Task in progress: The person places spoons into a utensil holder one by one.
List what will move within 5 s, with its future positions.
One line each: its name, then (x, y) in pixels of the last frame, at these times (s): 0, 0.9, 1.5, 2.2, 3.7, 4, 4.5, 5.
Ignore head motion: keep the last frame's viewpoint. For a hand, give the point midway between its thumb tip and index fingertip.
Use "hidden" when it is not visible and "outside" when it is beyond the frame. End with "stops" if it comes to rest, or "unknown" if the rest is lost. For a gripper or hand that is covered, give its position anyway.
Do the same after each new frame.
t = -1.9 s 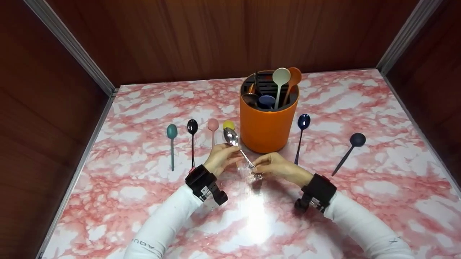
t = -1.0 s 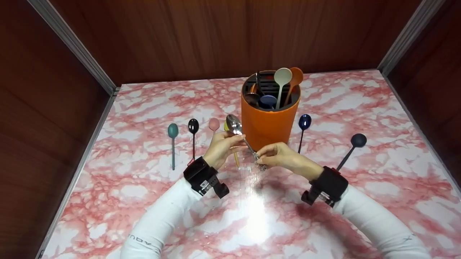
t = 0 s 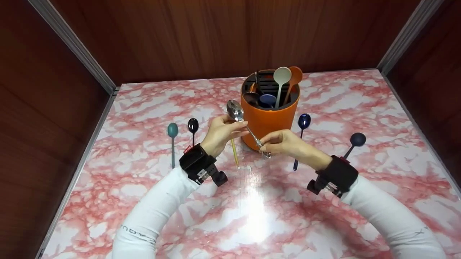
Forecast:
silver metal spoon: (247, 127) (248, 115) (245, 99) (241, 85) (245, 95) (247, 97) hidden hidden
left hand: (248, 118) (248, 105) (246, 90) (241, 77) (246, 88) (248, 91) (244, 97) (228, 110)
right hand: (262, 145) (265, 133) (271, 123) (274, 127) (279, 134) (280, 134) (279, 136) (280, 139)

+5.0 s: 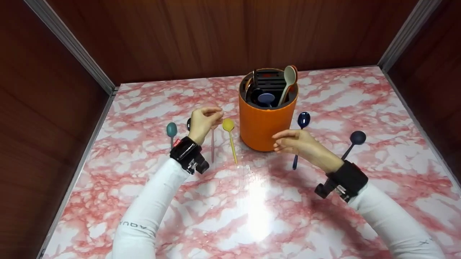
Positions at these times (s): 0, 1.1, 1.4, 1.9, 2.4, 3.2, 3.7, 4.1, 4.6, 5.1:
pink plastic spoon: (212, 142) (212, 142) (212, 142) (212, 142) (211, 137) (212, 138) (217, 138) (221, 138) (219, 145) (231, 149)
left hand: (226, 109) (215, 124) (215, 127) (214, 132) (216, 134) (218, 136) (224, 133) (234, 133) (243, 139) (250, 145)
right hand: (278, 138) (281, 144) (282, 146) (284, 149) (284, 150) (284, 153) (282, 154) (276, 154) (263, 157) (257, 161)

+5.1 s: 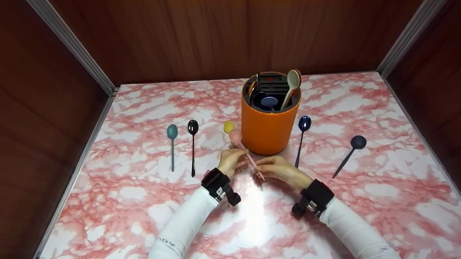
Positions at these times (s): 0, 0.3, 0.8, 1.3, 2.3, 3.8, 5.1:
pink plastic spoon: (247, 153) (248, 155) (250, 154) (251, 152) (252, 145) (258, 127) (250, 91)
left hand: (251, 148) (252, 149) (254, 150) (255, 148) (256, 139) (260, 120) (253, 87)
right hand: (259, 164) (259, 165) (261, 166) (263, 165) (265, 159) (272, 143) (278, 144)

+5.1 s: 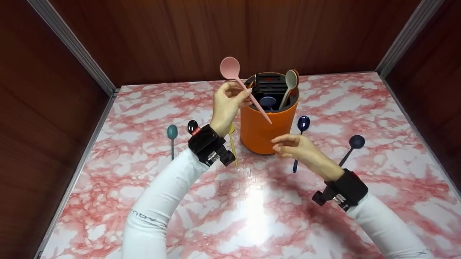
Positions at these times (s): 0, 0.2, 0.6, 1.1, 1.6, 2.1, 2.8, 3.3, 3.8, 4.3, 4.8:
pink plastic spoon: (247, 91) (245, 86) (244, 79) (248, 78) (251, 85) (254, 97) hidden hidden hidden hidden hidden
left hand: (252, 86) (250, 82) (249, 75) (253, 75) (255, 81) (256, 85) (242, 90) (225, 100) (213, 111) (204, 121) (198, 129)
right hand: (277, 143) (277, 143) (279, 145) (281, 146) (282, 147) (282, 147) (282, 148) (281, 149) stops

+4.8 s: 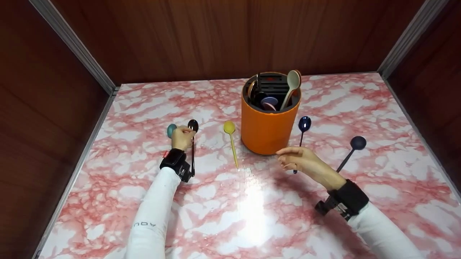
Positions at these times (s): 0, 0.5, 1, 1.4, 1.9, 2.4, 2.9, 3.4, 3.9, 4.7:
glossy black long spoon: (193, 147) (193, 147) (193, 147) (194, 147) (194, 148) (205, 147) (217, 147) (230, 152) (237, 156) (242, 158)
left hand: (198, 129) (196, 136) (197, 140) (197, 142) (200, 143) (211, 142) (220, 141) (232, 146) (240, 150) (245, 151)
right hand: (281, 154) (283, 155) (284, 157) (283, 158) (283, 159) (279, 162) (270, 167) (263, 169) (259, 172) (259, 175)

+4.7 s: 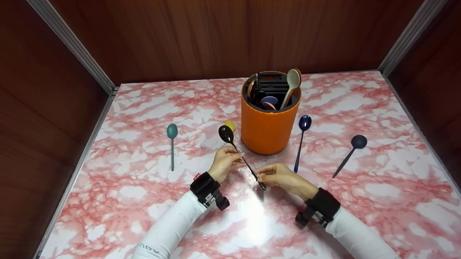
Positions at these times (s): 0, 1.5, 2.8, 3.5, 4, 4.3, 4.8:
glossy black long spoon: (242, 158) (245, 142) (246, 123) (242, 110) (236, 97) (232, 88) (230, 78)
left hand: (245, 151) (243, 131) (245, 112) (242, 99) (234, 87) (231, 79) (229, 69)
right hand: (259, 174) (266, 162) (270, 144) (273, 142) (277, 146) stops

